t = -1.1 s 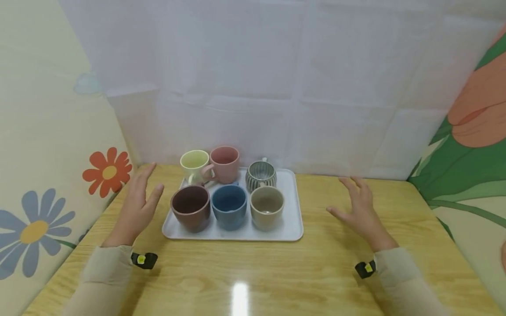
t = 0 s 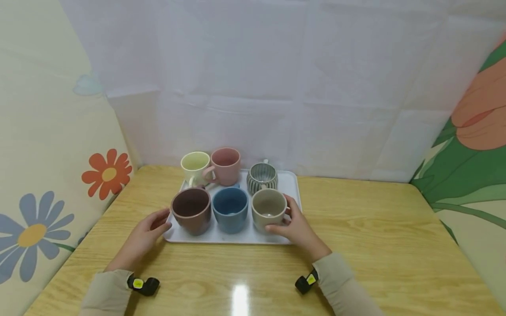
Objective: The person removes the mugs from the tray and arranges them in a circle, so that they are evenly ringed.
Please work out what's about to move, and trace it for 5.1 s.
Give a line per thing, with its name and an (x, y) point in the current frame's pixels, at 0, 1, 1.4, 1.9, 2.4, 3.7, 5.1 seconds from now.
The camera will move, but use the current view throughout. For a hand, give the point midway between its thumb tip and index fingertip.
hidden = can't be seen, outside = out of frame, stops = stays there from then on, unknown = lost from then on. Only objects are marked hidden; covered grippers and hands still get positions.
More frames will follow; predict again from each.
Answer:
beige mug: (270, 211) (270, 210) (273, 210) (285, 203) (298, 196) (358, 182) (381, 181)
right hand: (256, 209) (252, 211) (256, 210) (268, 202) (281, 195) (338, 180) (366, 177)

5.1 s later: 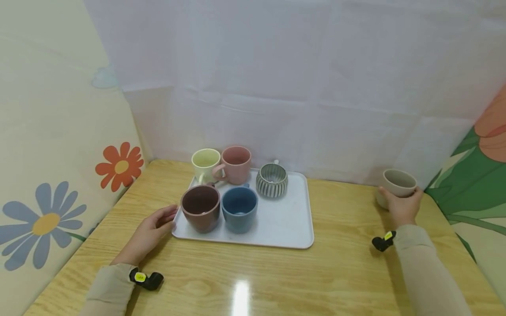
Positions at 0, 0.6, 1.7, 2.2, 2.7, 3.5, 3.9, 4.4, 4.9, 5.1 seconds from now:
right hand: (379, 183) (380, 184) (379, 188) (362, 195) (309, 194) (248, 207) (235, 206) (232, 204) stops

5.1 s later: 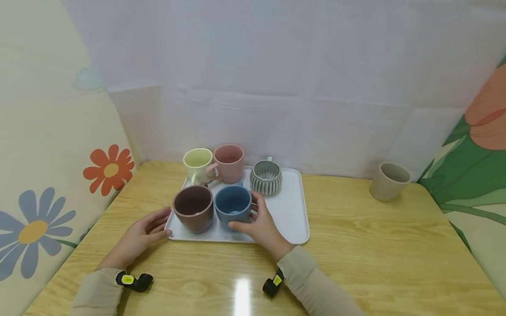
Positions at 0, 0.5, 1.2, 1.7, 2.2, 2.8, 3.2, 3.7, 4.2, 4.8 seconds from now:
blue mug: (233, 208) (233, 207) (234, 207) (237, 207) (244, 199) (261, 186) (280, 175) (303, 169) (323, 170) (335, 174)
right hand: (223, 204) (221, 207) (221, 207) (223, 206) (230, 198) (245, 185) (264, 175) (287, 167) (305, 167) (319, 170)

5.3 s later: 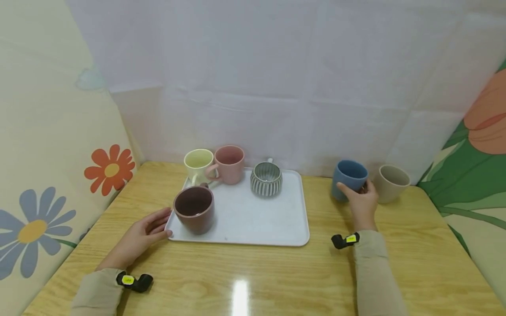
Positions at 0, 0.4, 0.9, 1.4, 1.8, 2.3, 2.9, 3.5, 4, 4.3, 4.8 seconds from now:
blue mug: (349, 181) (353, 183) (356, 185) (357, 185) (357, 185) (358, 185) stops
right hand: (332, 176) (336, 180) (339, 181) (340, 181) (341, 183) (343, 184) (347, 184) (349, 185) (355, 179) (341, 175) (304, 178)

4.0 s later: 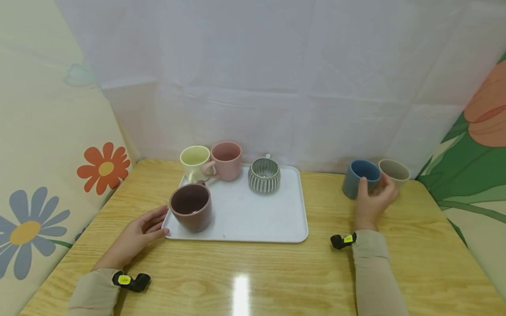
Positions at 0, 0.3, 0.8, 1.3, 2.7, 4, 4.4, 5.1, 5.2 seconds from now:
green and white striped mug: (264, 176) (264, 176) (264, 176) (264, 176) (265, 176) (266, 182) (269, 186) (289, 183) (292, 183)
right hand: (354, 175) (340, 170) (302, 175) (271, 181) (254, 174) (252, 179) (255, 181) (276, 179) (280, 179)

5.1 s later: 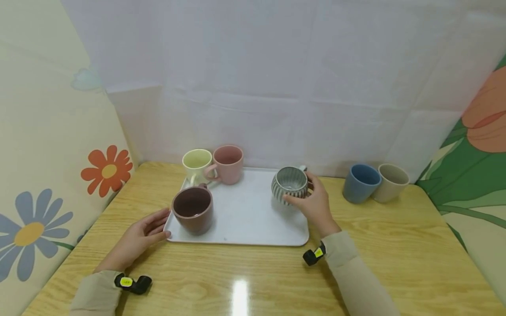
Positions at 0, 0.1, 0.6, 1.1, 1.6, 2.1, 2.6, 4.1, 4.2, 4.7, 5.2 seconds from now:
green and white striped mug: (289, 186) (293, 186) (316, 183) (348, 183) (380, 186) (409, 194) (414, 202) (409, 210) stops
right hand: (277, 182) (281, 182) (304, 182) (334, 182) (367, 185) (397, 193) (401, 199) (397, 208) (396, 208) (397, 208) (402, 203)

